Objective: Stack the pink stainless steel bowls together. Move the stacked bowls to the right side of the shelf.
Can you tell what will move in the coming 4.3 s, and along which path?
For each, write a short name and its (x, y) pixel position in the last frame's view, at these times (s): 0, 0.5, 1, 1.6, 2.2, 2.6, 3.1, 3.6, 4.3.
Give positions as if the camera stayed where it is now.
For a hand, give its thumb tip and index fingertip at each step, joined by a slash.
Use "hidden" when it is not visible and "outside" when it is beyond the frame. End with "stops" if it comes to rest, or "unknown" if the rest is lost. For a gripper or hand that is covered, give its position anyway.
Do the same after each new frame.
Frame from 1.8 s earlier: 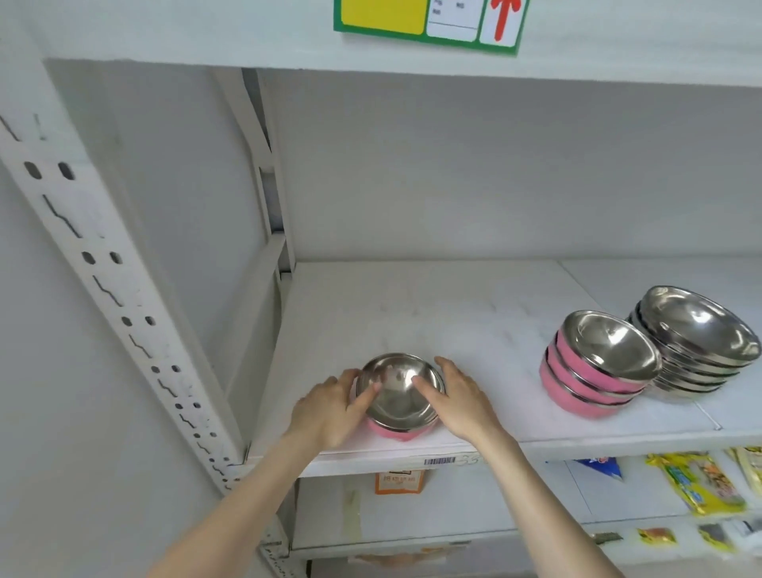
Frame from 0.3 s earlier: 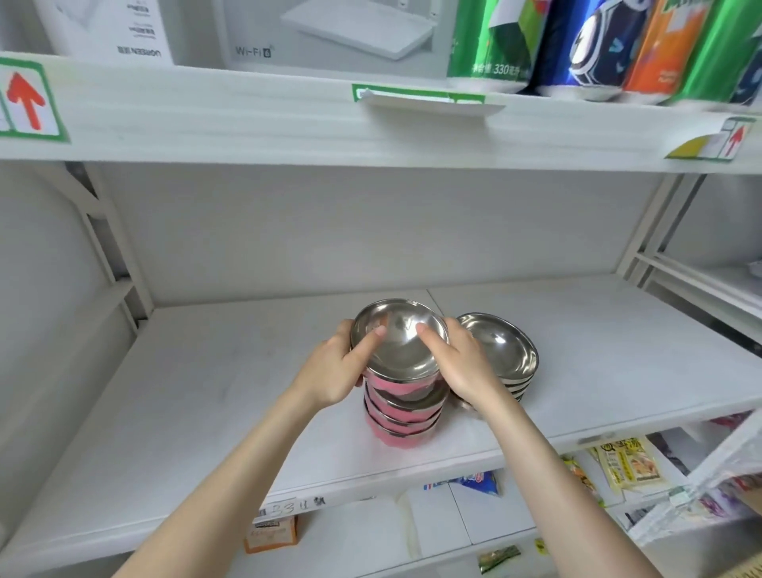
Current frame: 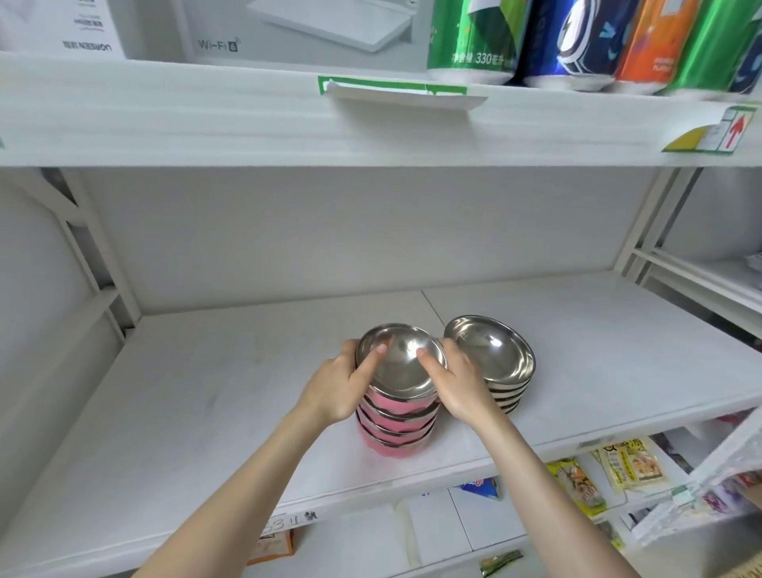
stack of silver steel bowls: (492, 361) (492, 361) (492, 361) (492, 361) (492, 361) (482, 367) (564, 366) (728, 355) (749, 321)
left hand: (384, 343)/(372, 352) (386, 355)/(363, 374) (412, 379)/(378, 335) (542, 402)/(483, 352) (512, 377)/(464, 373) (481, 364)/(447, 362) (588, 364)/(545, 349) outside/(738, 332) outside/(761, 303)
right hand: (419, 345)/(423, 346) (413, 356)/(437, 351) (443, 387)/(467, 344) (575, 404)/(587, 342) (531, 349)/(530, 329) (505, 354)/(493, 363) (594, 352)/(576, 364) outside/(737, 345) outside

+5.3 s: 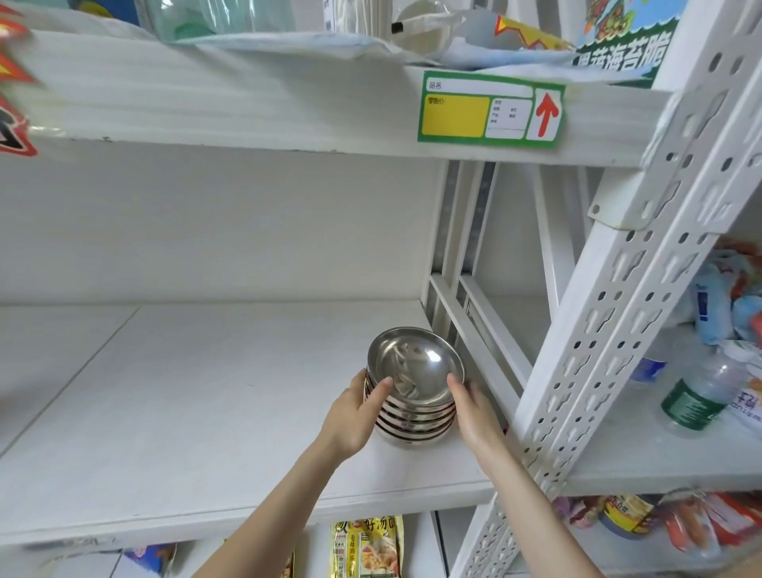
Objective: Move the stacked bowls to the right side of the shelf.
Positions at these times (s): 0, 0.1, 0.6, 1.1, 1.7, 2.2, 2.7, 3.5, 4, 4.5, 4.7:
pink stainless steel bowl: outside outside outside outside outside outside outside outside outside (128, 363) (214, 367)
stack of pink steel bowls: outside outside outside outside outside outside outside outside outside (152, 436) (229, 439)
left hand: (390, 376)/(381, 367) (390, 379)/(367, 359) (238, 448)/(216, 398) outside outside outside outside outside outside outside/(82, 375) (101, 390)/(162, 381)
right hand: (447, 372)/(452, 371) (444, 375)/(459, 363) (357, 428)/(412, 368) (25, 500)/(133, 405) outside outside outside outside outside (170, 355)/(162, 370) (244, 358)/(256, 370)

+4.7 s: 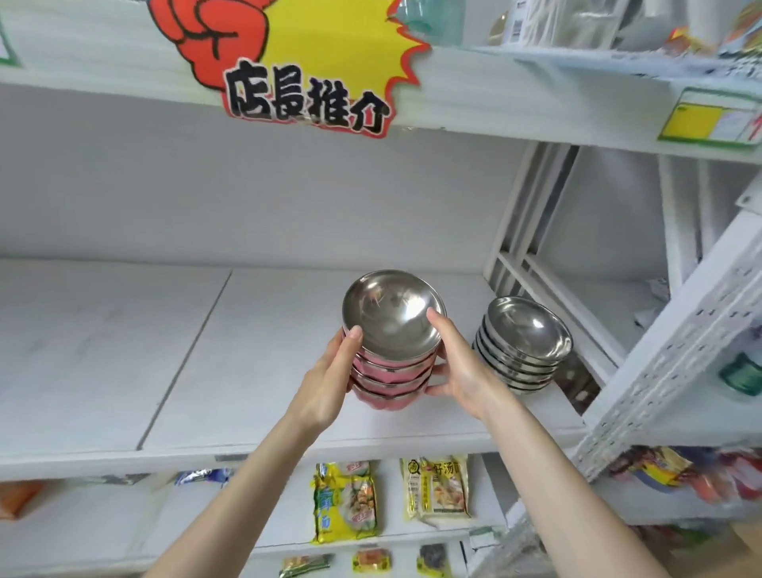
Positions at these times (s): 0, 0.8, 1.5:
pink stainless steel bowl: (394, 317) (418, 319) (422, 318)
stack of pink steel bowls: (389, 379) (412, 367) (416, 367)
left hand: (355, 326)/(370, 324) (394, 317)/(392, 317) (403, 324)/(381, 310)
right hand: (425, 310)/(407, 323) (441, 314)/(424, 328) (442, 322)/(453, 312)

